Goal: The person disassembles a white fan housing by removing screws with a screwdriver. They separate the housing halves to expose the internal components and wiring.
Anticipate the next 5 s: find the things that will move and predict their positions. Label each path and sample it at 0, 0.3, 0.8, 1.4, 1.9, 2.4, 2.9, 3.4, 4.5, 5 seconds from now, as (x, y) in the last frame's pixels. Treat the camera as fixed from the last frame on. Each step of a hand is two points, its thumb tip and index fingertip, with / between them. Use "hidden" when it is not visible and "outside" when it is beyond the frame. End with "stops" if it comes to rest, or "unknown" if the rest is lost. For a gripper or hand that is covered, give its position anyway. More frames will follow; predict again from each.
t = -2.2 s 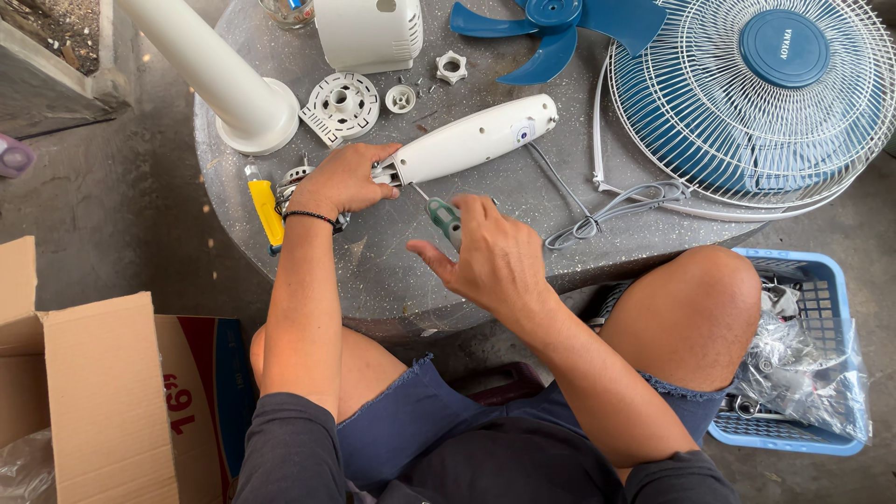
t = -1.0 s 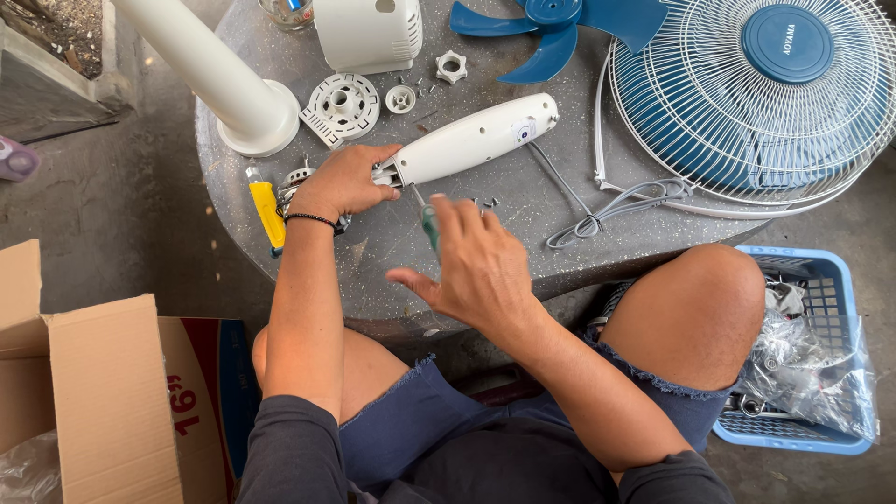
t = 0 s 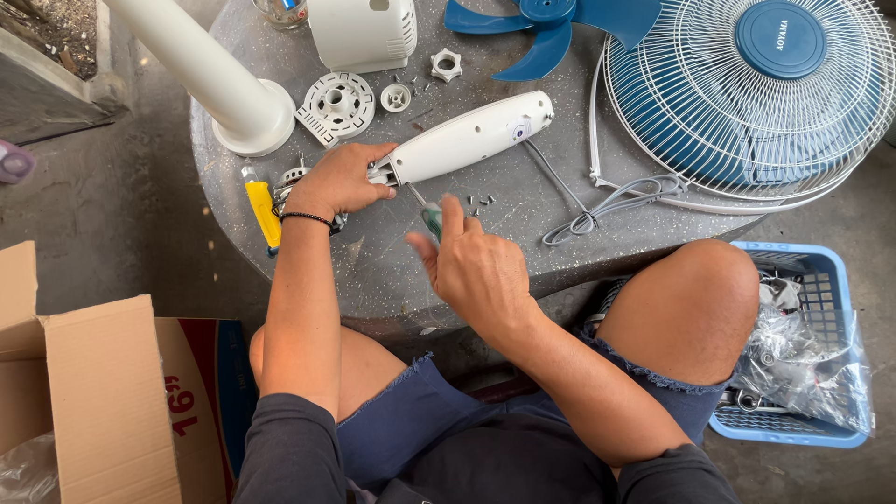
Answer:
green-handled screwdriver: (431, 216) (428, 217) (432, 222) (434, 217) (439, 219) (434, 225) (433, 222) (440, 218) (547, 229) (567, 234)
white fan housing body with motor: (440, 134) (438, 136) (439, 135) (441, 136) (442, 136) (441, 137) (441, 136) (442, 135) (442, 144) (440, 158)
white oblong housing cover: (472, 137) (472, 140) (472, 140) (473, 140) (474, 140) (473, 141) (473, 139) (474, 139) (480, 150) (486, 157)
left hand: (391, 197)/(398, 147) (391, 198)/(397, 149) (391, 197)/(397, 147) (393, 198)/(399, 148) (393, 199)/(398, 149) (394, 199)/(399, 148) (392, 198)/(398, 148) (394, 198)/(399, 148) (410, 206)/(404, 136) (481, 221)/(479, 214)
right hand: (419, 245)/(446, 214) (423, 248)/(434, 234) (426, 251)/(447, 239) (439, 249)/(446, 223) (429, 244)/(456, 204) (425, 258)/(447, 215) (426, 251)/(446, 210) (451, 253)/(445, 228) (565, 253)/(556, 232) (588, 254)/(581, 234)

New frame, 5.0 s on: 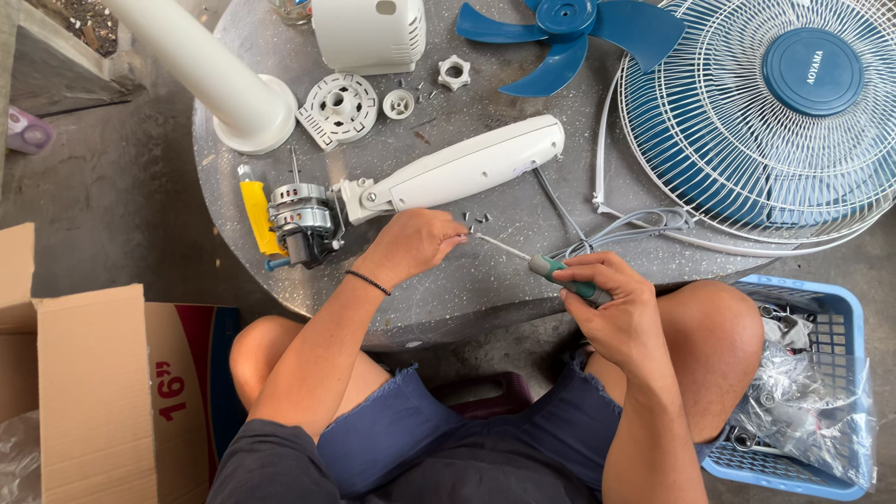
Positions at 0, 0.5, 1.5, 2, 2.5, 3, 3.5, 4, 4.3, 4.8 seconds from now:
green-handled screwdriver: (546, 267) (567, 244) (520, 248) (516, 255) stops
white oblong housing cover: (479, 169) (479, 169) (479, 169) (471, 179) (471, 182) (469, 196) (476, 203) (470, 188) (474, 188) (481, 187)
left hand: (464, 242)/(463, 235) (462, 229)/(452, 227) (366, 229)/(353, 179) (383, 226)/(378, 181) (383, 228)/(390, 171) (380, 219)/(393, 166) (373, 215)/(389, 160) (372, 212)/(386, 157) (379, 216)/(382, 148) (437, 249)/(419, 218)
right hand: (565, 292)/(558, 271) (575, 266)/(579, 247) (474, 272)/(493, 244) (489, 204)/(461, 147) (486, 187)/(459, 145) (480, 201)/(452, 160) (486, 201)/(459, 161) (537, 154)/(549, 132) (540, 149)/(545, 140) (543, 153)/(548, 148)

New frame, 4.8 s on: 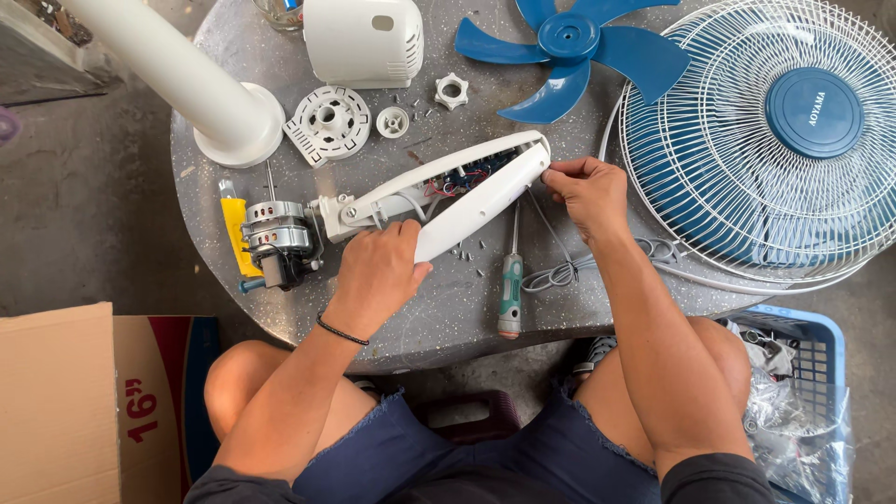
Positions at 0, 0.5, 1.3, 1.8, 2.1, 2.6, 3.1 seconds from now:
left hand: (432, 272)/(413, 240) (433, 260)/(425, 227) (430, 253)/(426, 211) stops

